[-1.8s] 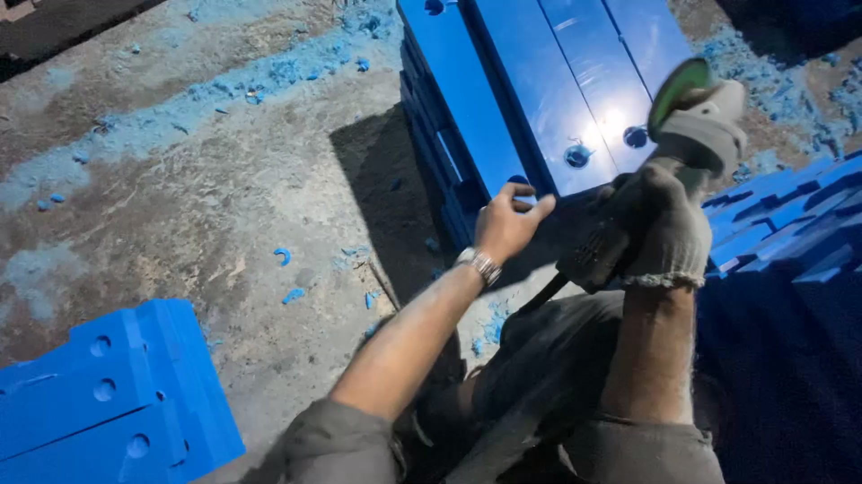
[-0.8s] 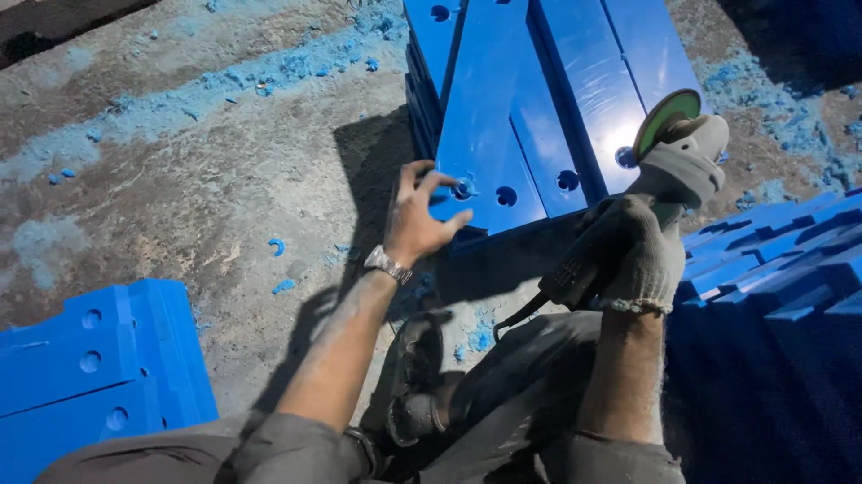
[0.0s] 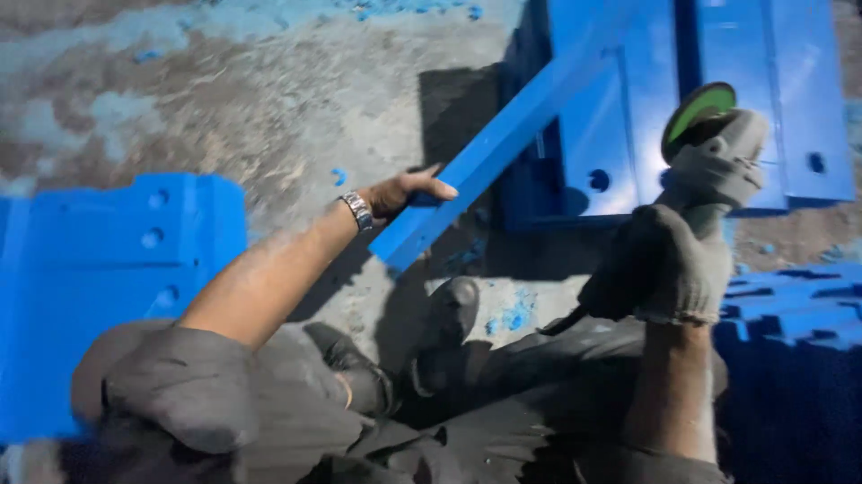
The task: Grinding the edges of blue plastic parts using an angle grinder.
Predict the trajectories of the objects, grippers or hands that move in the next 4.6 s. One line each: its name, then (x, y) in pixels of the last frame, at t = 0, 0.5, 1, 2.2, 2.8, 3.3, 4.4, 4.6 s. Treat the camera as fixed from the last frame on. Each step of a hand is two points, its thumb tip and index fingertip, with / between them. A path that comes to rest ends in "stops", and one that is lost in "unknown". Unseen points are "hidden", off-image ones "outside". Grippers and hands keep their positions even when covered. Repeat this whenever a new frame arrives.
angle grinder with green disc: (680, 208) (553, 217) (480, 213) (403, 232) (361, 247) (404, 233) (406, 236) (424, 230)
long blue plastic plate with holes: (505, 134) (391, 209) (363, 212) (390, 196) stops
left hand: (452, 195)/(465, 169) (357, 262)/(371, 216) (341, 248)/(348, 205) (326, 239)/(310, 224) (316, 240)/(311, 224) (318, 245)/(306, 226) stops
right hand: (661, 210)/(671, 204) (534, 230)/(560, 220) (461, 222)/(494, 212) (385, 244)/(404, 223) (346, 266)/(368, 233) (386, 244)/(412, 223) (385, 252)/(411, 228) (406, 241)/(434, 221)

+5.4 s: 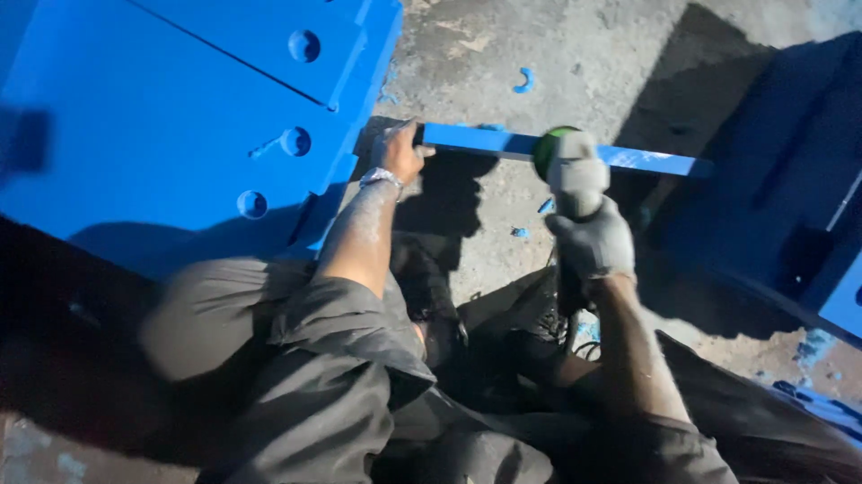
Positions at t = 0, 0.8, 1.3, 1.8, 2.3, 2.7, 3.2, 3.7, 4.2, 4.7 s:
angle grinder with green disc: (575, 211) (604, 223) (627, 224) (707, 227) (644, 212) (686, 233) (689, 224) (597, 209) (755, 216) (768, 318)
long blue plastic plate with holes: (552, 148) (547, 146) (544, 147) (543, 144) (545, 139) (542, 139) (543, 139) (542, 139) (613, 112) (735, 130)
left hand: (425, 146)/(418, 117) (418, 142)/(413, 125) (416, 143)/(413, 128) (418, 145)/(413, 125) (418, 143)/(408, 127) (419, 142)/(411, 124) (418, 142)/(411, 126) (427, 140)/(421, 121) (525, 92)/(512, 52) (686, 143)/(733, 104)
right hand: (551, 221)/(584, 204) (581, 231)/(615, 215) (610, 225)/(641, 216) (688, 217)/(705, 221) (617, 222)/(643, 205) (668, 229)/(689, 231) (667, 216)/(689, 217) (576, 220)/(599, 201) (720, 223)/(715, 216) (760, 337)/(752, 309)

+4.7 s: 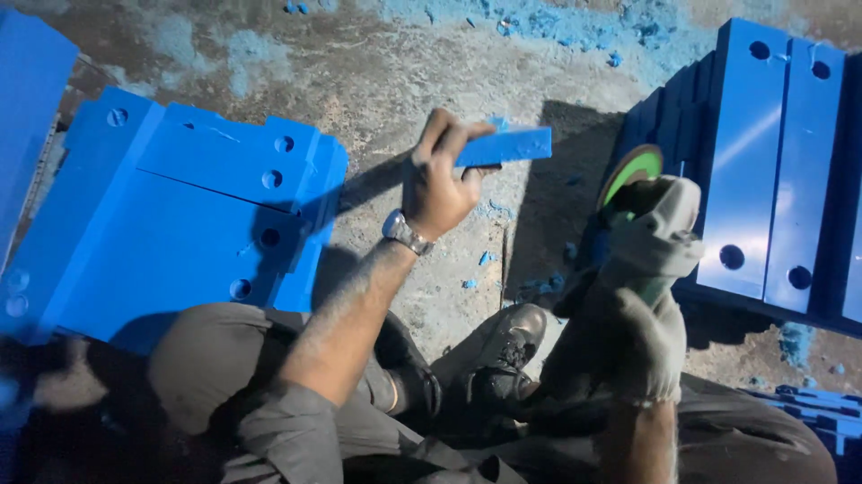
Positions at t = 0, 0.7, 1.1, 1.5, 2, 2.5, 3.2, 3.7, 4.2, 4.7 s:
angle grinder with green disc: (633, 276) (544, 286) (553, 277) (545, 283) (526, 285) (513, 284) (553, 278) (563, 271) (542, 279) (636, 283)
long blue plastic plate with holes: (501, 145) (484, 145) (486, 144) (487, 142) (488, 142) (486, 145) stops
left hand: (484, 161)/(485, 131) (454, 167)/(470, 146) (460, 169)/(473, 148) (460, 170)/(475, 149) (472, 177)/(478, 154) (479, 182)/(481, 156) (475, 182)/(482, 153) (473, 180)/(484, 159) (478, 179)/(485, 162) (447, 161)/(452, 136)
right hand: (627, 291)/(626, 273) (514, 311)/(546, 279) (518, 304)/(551, 275) (513, 311)/(544, 282) (502, 316)/(529, 285) (490, 318)/(517, 286) (518, 300)/(553, 270) (527, 295)/(562, 269) (512, 310)/(545, 279) (611, 285)/(620, 276)

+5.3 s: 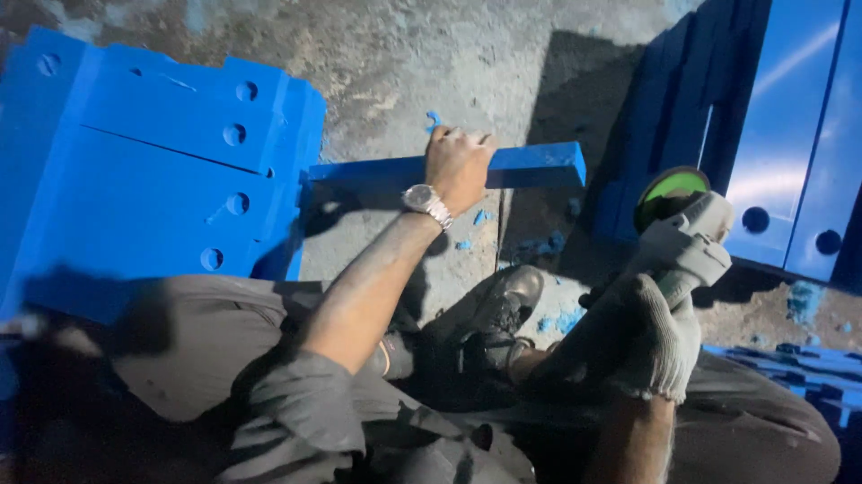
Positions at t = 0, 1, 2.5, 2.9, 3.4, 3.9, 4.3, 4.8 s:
angle grinder with green disc: (657, 276) (579, 254) (520, 248) (566, 252) (564, 249) (539, 248) (476, 241) (539, 247)
long blue plastic plate with holes: (451, 171) (436, 182) stops
left hand: (480, 162)/(491, 147) (412, 191)/(419, 167) (416, 191)/(423, 168) (414, 185)/(423, 167) (412, 184)/(422, 167) (412, 187)/(418, 168) (412, 192)/(421, 165) (383, 192)/(387, 166)
right hand: (641, 275)/(641, 266) (564, 247)/(583, 249) (499, 248)/(522, 238) (548, 248)/(562, 249) (547, 244)/(562, 247) (522, 245)/(545, 249) (451, 249)/(475, 233) (519, 244)/(541, 238)

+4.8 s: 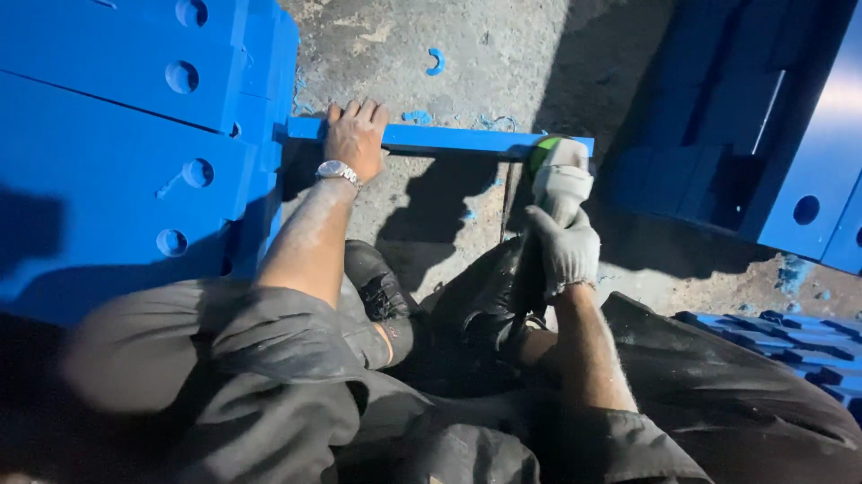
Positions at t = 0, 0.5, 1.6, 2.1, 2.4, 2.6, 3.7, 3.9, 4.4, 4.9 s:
angle grinder with green disc: (552, 215) (547, 218) (625, 194) (571, 195) (546, 199) (508, 196) (524, 204) (494, 202) (487, 194) (447, 195)
long blue plastic plate with holes: (440, 138) (440, 138) (479, 139) (516, 137) (512, 139) (521, 137) (518, 131) (527, 127) stops
left hand: (377, 149)/(382, 118) (375, 143)/(383, 117) (425, 152)/(428, 121) (406, 161)/(390, 132) (395, 160)/(387, 138) (388, 160)/(386, 136) (390, 155)/(384, 131) (386, 149)/(383, 126) (379, 149)/(386, 133) (383, 136)/(388, 126)
right hand: (532, 211)/(553, 205) (521, 217)/(545, 211) (627, 192)/(619, 189) (563, 190)/(568, 188) (532, 196)/(547, 189) (487, 196)/(503, 186) (505, 205)/(516, 196) (474, 208)/(493, 195) (460, 202)/(477, 191) (423, 206)/(439, 187)

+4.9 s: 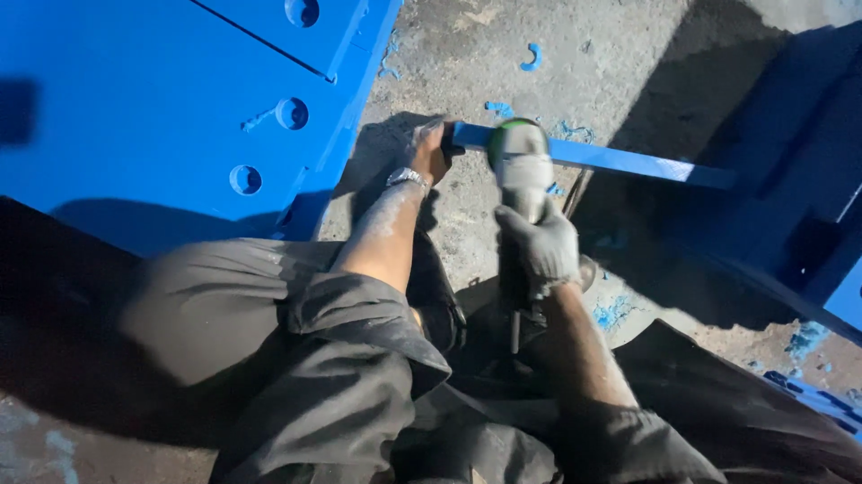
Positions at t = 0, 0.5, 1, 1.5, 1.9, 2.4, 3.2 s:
angle grinder with green disc: (523, 206) (529, 205) (643, 232) (768, 285) (749, 322) (770, 336) (766, 318)
long blue plastic plate with holes: (590, 156) (597, 161) (581, 153) (709, 75) (688, 110) (640, 111) (553, 149)
left hand: (445, 132)/(452, 124) (467, 148)/(462, 135) (473, 141)/(463, 118) (666, 81)/(717, 16) (639, 127)/(693, 89) (590, 110)/(625, 88) (623, 180)/(632, 175)
right hand: (499, 211)/(514, 196) (511, 211)/(524, 198) (639, 229)/(641, 224) (748, 284)/(746, 271) (707, 344)/(718, 325) (739, 359)/(739, 328) (709, 336)/(728, 326)

